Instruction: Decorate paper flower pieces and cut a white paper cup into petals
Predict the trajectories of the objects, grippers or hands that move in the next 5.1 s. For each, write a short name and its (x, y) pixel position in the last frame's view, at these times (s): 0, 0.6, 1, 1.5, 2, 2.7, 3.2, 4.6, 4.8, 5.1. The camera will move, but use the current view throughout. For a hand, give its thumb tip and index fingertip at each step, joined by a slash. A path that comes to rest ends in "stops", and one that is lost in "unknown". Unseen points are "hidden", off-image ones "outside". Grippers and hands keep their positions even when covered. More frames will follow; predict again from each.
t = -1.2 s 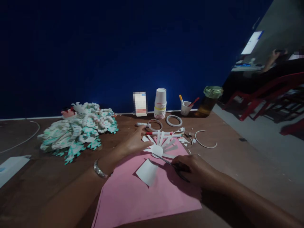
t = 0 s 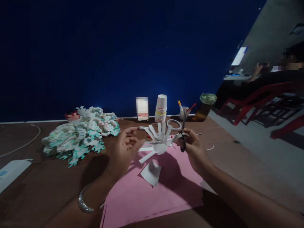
white paper cup cut into petals: (160, 147) (158, 145) (142, 135) (145, 138) (147, 140) (147, 141) (149, 143) hidden (147, 150) (147, 150)
black-handled scissors: (183, 133) (181, 130) (162, 153) (159, 157) (160, 156) (161, 157) (161, 157) (164, 169) stops
white paper cup offcut: (152, 173) (157, 181) stops
left hand: (141, 138)/(135, 129) (146, 149)/(150, 150) (140, 144)/(138, 140) (146, 148)/(146, 141) (148, 150)/(148, 145) stops
right hand: (174, 140)/(180, 132) (171, 138)/(176, 131) (157, 158)/(157, 152) (153, 160)/(151, 160) (154, 158)/(153, 161) (155, 161)/(159, 167) (156, 160)/(160, 169) (163, 180)/(158, 180) (163, 181)/(157, 181) (164, 180)/(161, 184)

